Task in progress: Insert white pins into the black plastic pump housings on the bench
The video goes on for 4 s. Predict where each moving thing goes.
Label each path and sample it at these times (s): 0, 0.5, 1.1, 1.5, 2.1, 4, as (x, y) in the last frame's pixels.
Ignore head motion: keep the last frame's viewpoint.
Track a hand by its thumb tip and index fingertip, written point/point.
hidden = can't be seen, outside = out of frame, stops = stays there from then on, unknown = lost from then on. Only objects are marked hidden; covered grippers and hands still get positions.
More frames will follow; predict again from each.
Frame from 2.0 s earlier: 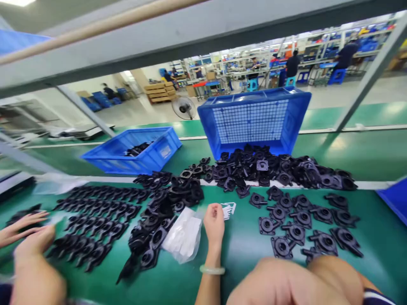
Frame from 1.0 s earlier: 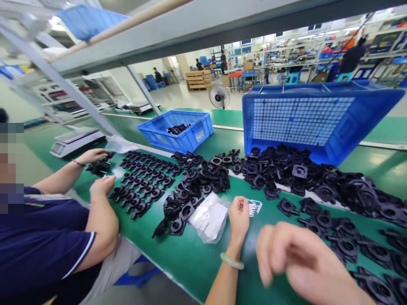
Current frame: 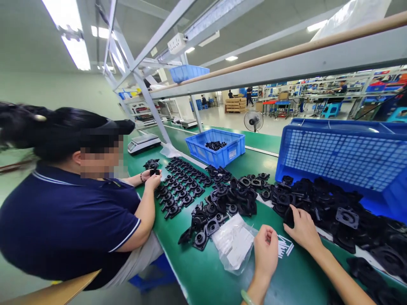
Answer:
black plastic pump housing: (289, 218) (274, 238) (269, 232) (276, 237) (276, 245) (272, 242)
left hand: (275, 232)/(276, 237) (282, 239)/(277, 223) (257, 220)/(270, 219) (268, 224)/(279, 226) (268, 224)/(284, 238) (272, 227)/(279, 237)
right hand: (288, 222)/(292, 207) (282, 238)/(279, 221) (292, 248)/(292, 252) (294, 248)/(292, 249) (301, 244)/(298, 244) unknown

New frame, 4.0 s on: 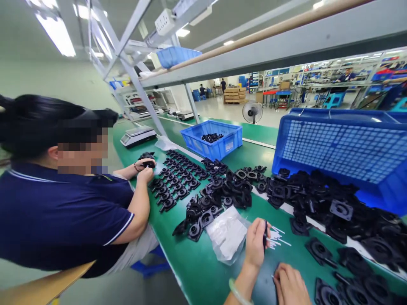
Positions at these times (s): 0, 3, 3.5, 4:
black plastic pump housing: (265, 235) hidden (281, 286) (304, 274)
white pin: hidden hidden (273, 297) (290, 272)
left hand: (265, 221)/(272, 230) (281, 235)/(285, 239) (284, 236)/(288, 242) (292, 247)/(303, 248)

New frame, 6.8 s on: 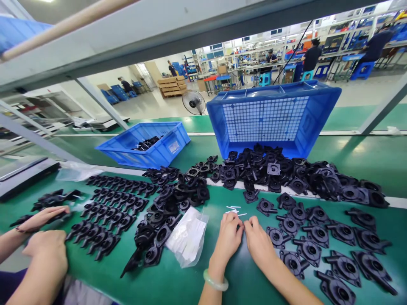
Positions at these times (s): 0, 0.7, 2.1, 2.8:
black plastic pump housing: (251, 195) (253, 190) (238, 228) (241, 232)
white pin: hidden (244, 240) (249, 233) (248, 236)
left hand: (240, 225)/(242, 228) (254, 193)/(251, 192) (236, 217)/(236, 228) (240, 220)/(236, 232)
right hand: (250, 229)/(245, 228) (257, 242)/(249, 240) (249, 237)/(248, 236) (248, 238)/(247, 240)

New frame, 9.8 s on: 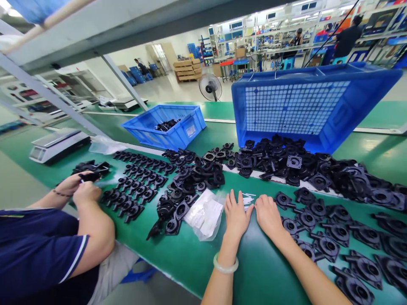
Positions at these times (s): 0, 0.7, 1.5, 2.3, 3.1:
white pin: hidden (260, 217) (259, 247) (256, 254) (262, 255)
left hand: (250, 206)/(240, 193) (254, 201)/(250, 189) (256, 206)/(248, 192) (255, 190)/(243, 179) (262, 192)/(245, 181)
right hand: (258, 207)/(258, 206) (264, 219)/(262, 221) (263, 249)/(258, 249) (261, 259)/(255, 258) (266, 258)/(261, 258)

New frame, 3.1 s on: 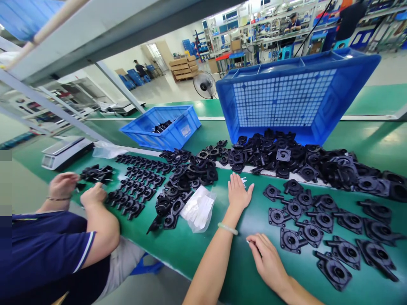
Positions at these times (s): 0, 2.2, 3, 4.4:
black plastic pump housing: (237, 167) (235, 190) (241, 198) (240, 199)
white pin: (249, 241) (248, 197) (248, 199) hidden
left hand: (252, 185)/(237, 175) (224, 181)/(237, 184) (235, 183)/(237, 196) (237, 186)/(236, 200)
right hand: (253, 244)/(248, 244) (248, 198)/(253, 198) (252, 203)/(251, 202) unknown

